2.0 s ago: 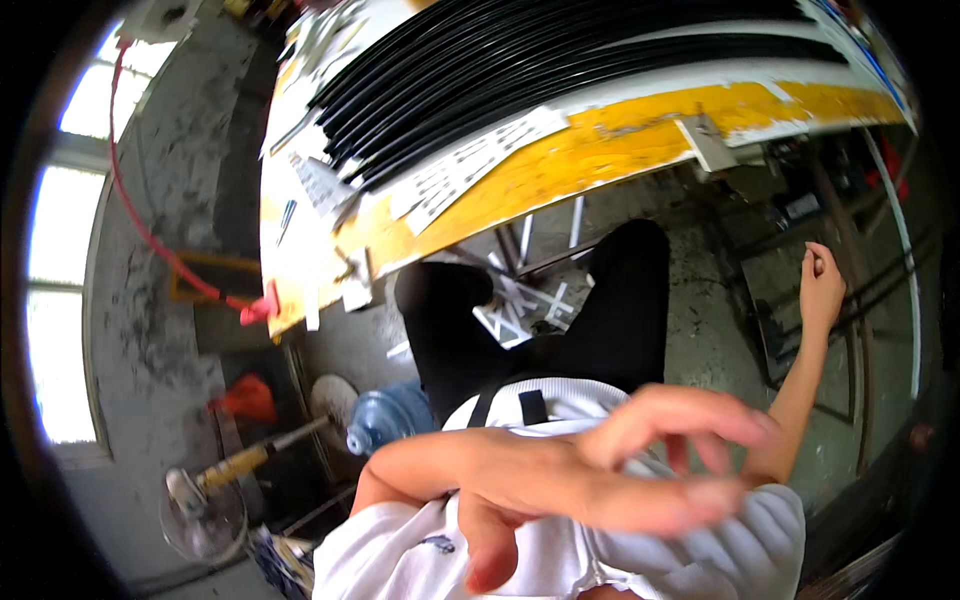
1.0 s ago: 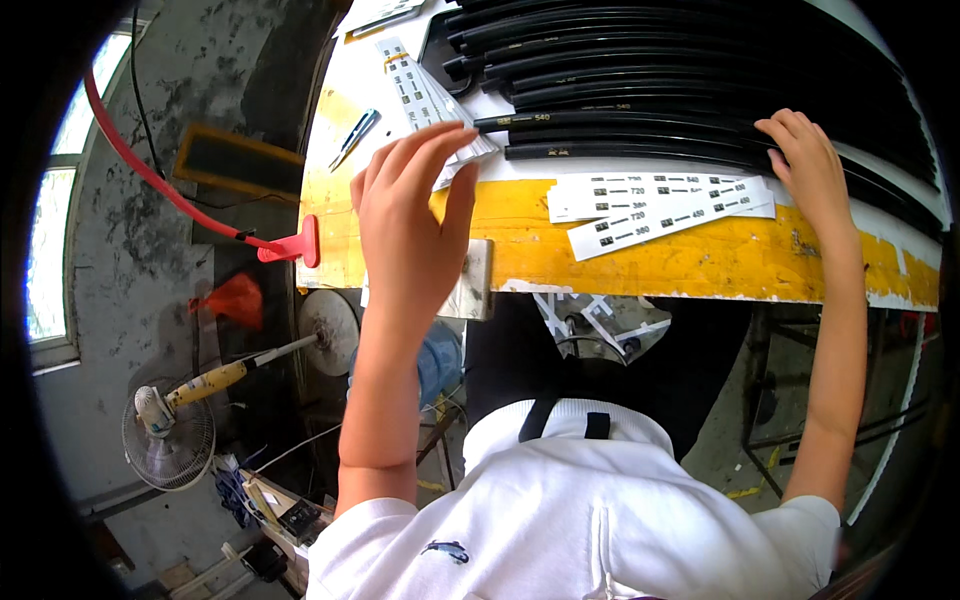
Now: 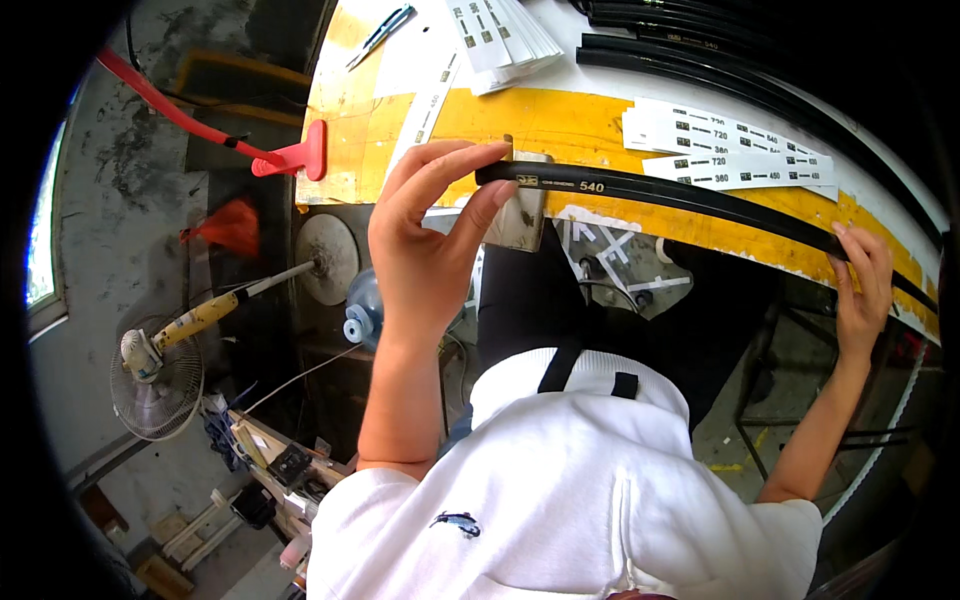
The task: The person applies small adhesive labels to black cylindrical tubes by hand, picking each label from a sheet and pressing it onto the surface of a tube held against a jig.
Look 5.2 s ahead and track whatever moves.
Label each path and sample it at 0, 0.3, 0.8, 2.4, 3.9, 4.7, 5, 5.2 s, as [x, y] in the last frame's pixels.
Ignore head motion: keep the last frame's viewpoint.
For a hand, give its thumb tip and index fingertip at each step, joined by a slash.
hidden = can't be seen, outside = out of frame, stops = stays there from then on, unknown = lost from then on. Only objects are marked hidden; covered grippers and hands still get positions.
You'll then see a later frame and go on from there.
black tube with gold markings: [750, 211] [744, 217] [739, 227] [778, 235] stops
white label sheet: [741, 171] [741, 171] [741, 171] [466, 108] [488, 13] stops
clear 540 adhesive label: hidden hidden hidden hidden [766, 162] [766, 162] [768, 163] [794, 181]
left hand: [508, 184]/[502, 144] [502, 185]/[501, 152] [485, 198]/[490, 161] [440, 175]/[432, 158] [758, 281]/[734, 185] [754, 279]/[735, 184] [757, 279]/[737, 184] [762, 270]/[743, 183]
right hand: [840, 257]/[840, 228] [822, 258]/[824, 227] [824, 254]/[830, 219] [883, 251]/[886, 216] [787, 192]/[794, 165] [791, 164]/[795, 166] [796, 171]/[798, 173] [823, 197]/[817, 200]

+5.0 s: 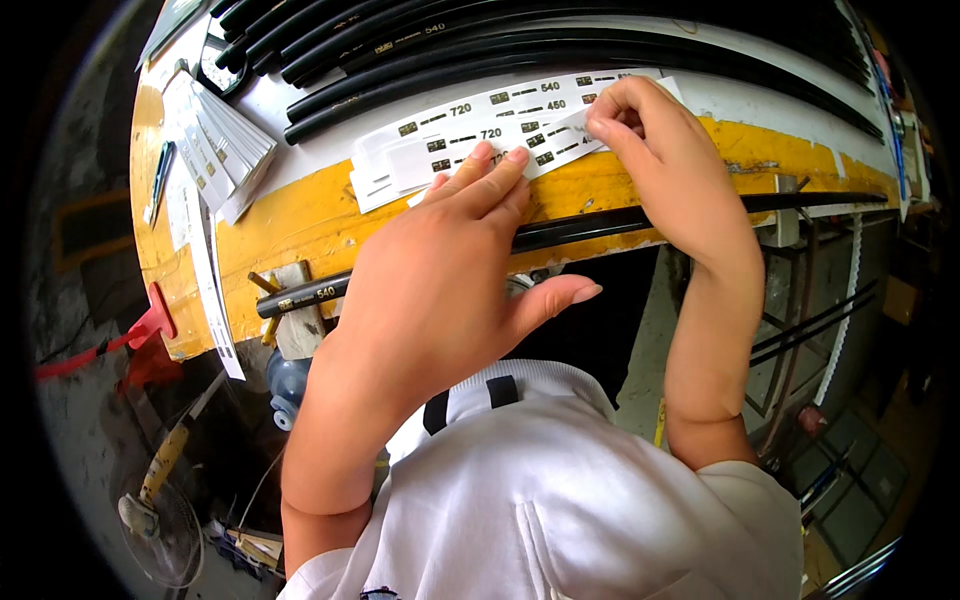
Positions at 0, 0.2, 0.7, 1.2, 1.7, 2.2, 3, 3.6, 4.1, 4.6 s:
clear 540 adhesive label: [559, 129] [581, 151] [572, 384] [475, 413] [437, 416] [360, 376] [334, 289] stops
left hand: [569, 290]/[514, 182] [572, 278]/[521, 177] [525, 389]/[497, 323] [417, 412]/[431, 390] [389, 426]/[382, 417] [315, 387]/[297, 388] [296, 308]/[283, 317] [295, 307]/[279, 321] [298, 309]/[277, 326] [299, 310]/[278, 329]
right hand: [598, 124]/[604, 122] [628, 156]/[623, 161] [643, 410]/[652, 378] [530, 451]/[542, 430] [480, 418]/[491, 409] [408, 370]/[391, 367] [371, 284]/[337, 259] [380, 285]/[341, 247] stops

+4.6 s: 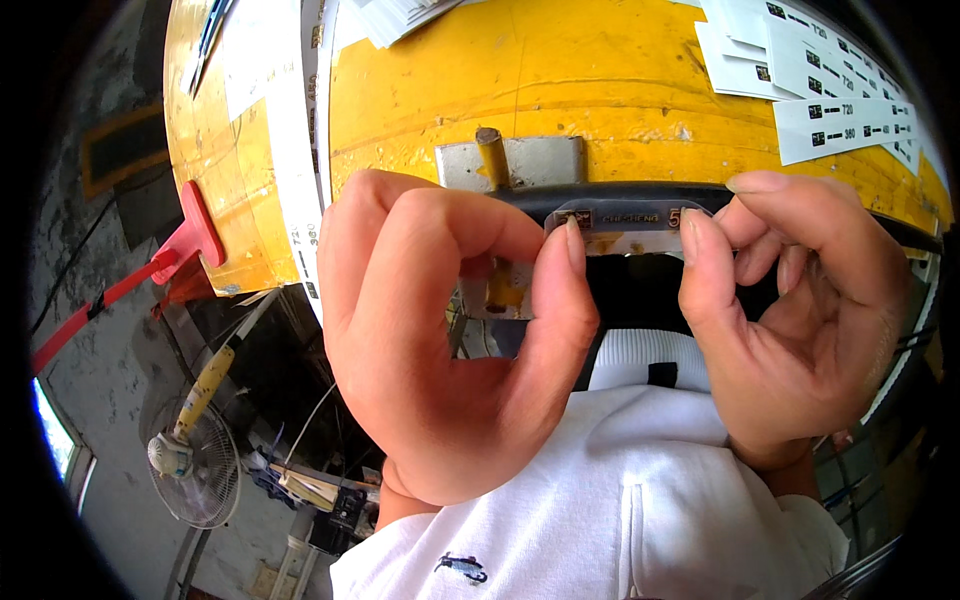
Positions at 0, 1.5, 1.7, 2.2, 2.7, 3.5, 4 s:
black tube with gold markings: [900, 232] [900, 232] [900, 232] [820, 223] [813, 229] [828, 232] [890, 274]
clear 540 adhesive label: [630, 217] [637, 208] [632, 211] [630, 201] [632, 202] [632, 196] [620, 198]
left hand: [550, 235]/[501, 271] [547, 227]/[508, 259] [545, 226]/[506, 257] [523, 221]/[489, 251] [473, 226]/[462, 217] [486, 213]/[471, 220] [482, 215]/[463, 227]
right hand: [700, 233]/[748, 164] [669, 292]/[646, 204] [713, 300]/[718, 212] [719, 275]/[715, 193] [707, 270]/[688, 199] [707, 289]/[660, 199] [786, 248]/[787, 184]

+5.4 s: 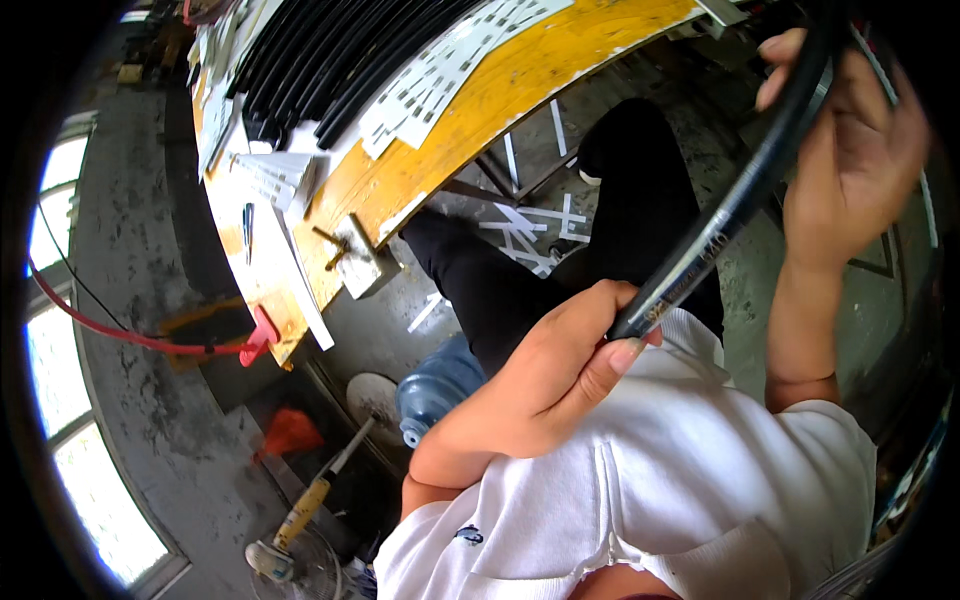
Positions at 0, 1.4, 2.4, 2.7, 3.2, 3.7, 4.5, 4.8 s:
black tube with gold markings: [795, 105] [875, 158] [878, 142] [880, 113] [830, 105] [783, 80] [765, 109] [761, 114]
left hand: [645, 340]/[640, 331] [713, 301]/[724, 264] [709, 234]/[709, 199] [758, 227]/[752, 175] [488, 322]/[476, 309] [521, 316]/[508, 306] [499, 329]/[496, 323] [492, 328]/[495, 325]
right hand: [807, 95]/[844, 19] [901, 138]/[888, 98] [843, 149]/[848, 149] [824, 126]/[839, 119] [836, 103]/[824, 98] [766, 149]/[756, 132] [766, 166]/[760, 136] [760, 171]/[751, 140]

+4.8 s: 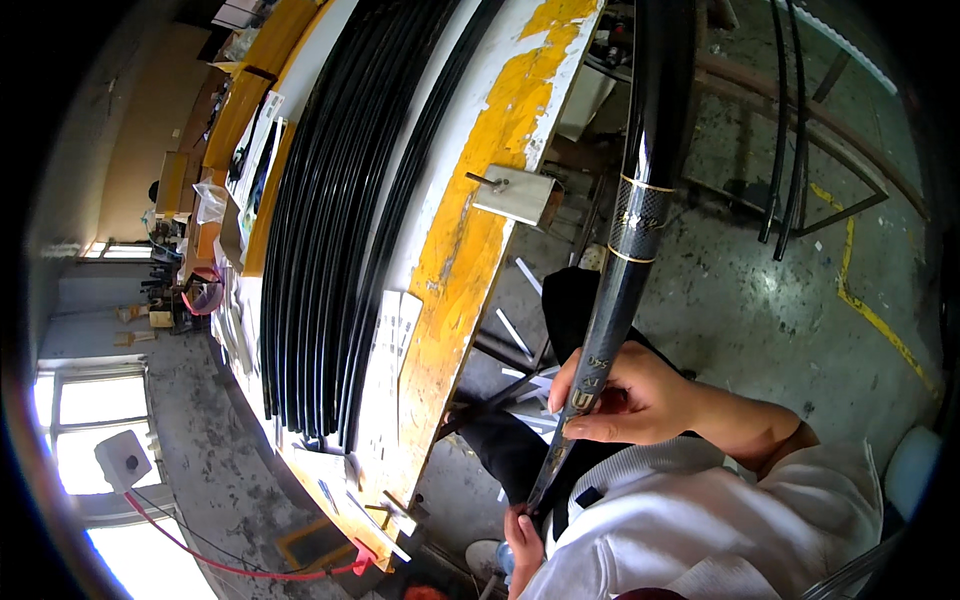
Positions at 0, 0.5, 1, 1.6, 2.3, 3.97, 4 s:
black tube with gold markings: [630, 255] [652, 240] [590, 333] [561, 383] [579, 378] [657, 268] [654, 267]
left hand: [522, 515]/[527, 509] [525, 516]/[532, 509] [524, 525]/[513, 523] [523, 513]/[511, 511] [521, 521]/[508, 520] [532, 493]/[523, 484] [532, 493]/[523, 484]
right hand: [567, 438]/[557, 408] [572, 443]/[560, 399] [574, 408]/[569, 376] [559, 451]/[557, 425] [575, 440]/[574, 409] [613, 411]/[615, 393] [614, 409]/[615, 391]

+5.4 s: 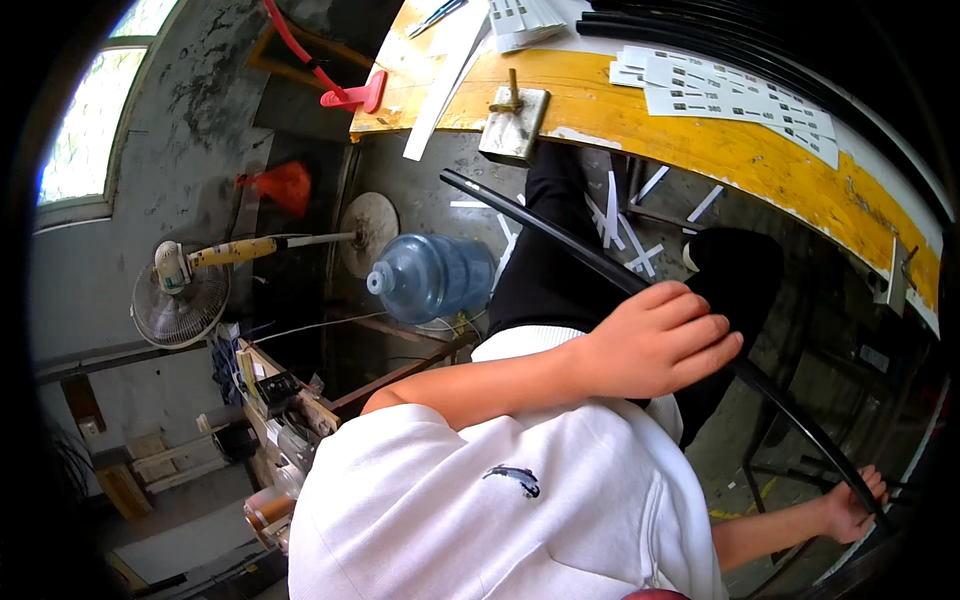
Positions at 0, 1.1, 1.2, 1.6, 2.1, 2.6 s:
black tube with gold markings: [750, 372] [759, 421] [755, 418] [810, 411] [876, 469] [854, 500]
left hand: [707, 350]/[734, 337] [697, 414]/[720, 389] [691, 411]/[715, 384] [657, 363]/[686, 329] [700, 366]/[731, 342] [728, 378]/[764, 366]
right hand: [878, 507]/[877, 495] [871, 503]/[865, 493] [871, 502]/[863, 492] [869, 423]/[859, 412] [842, 422]/[842, 417] [836, 473]/[833, 483]

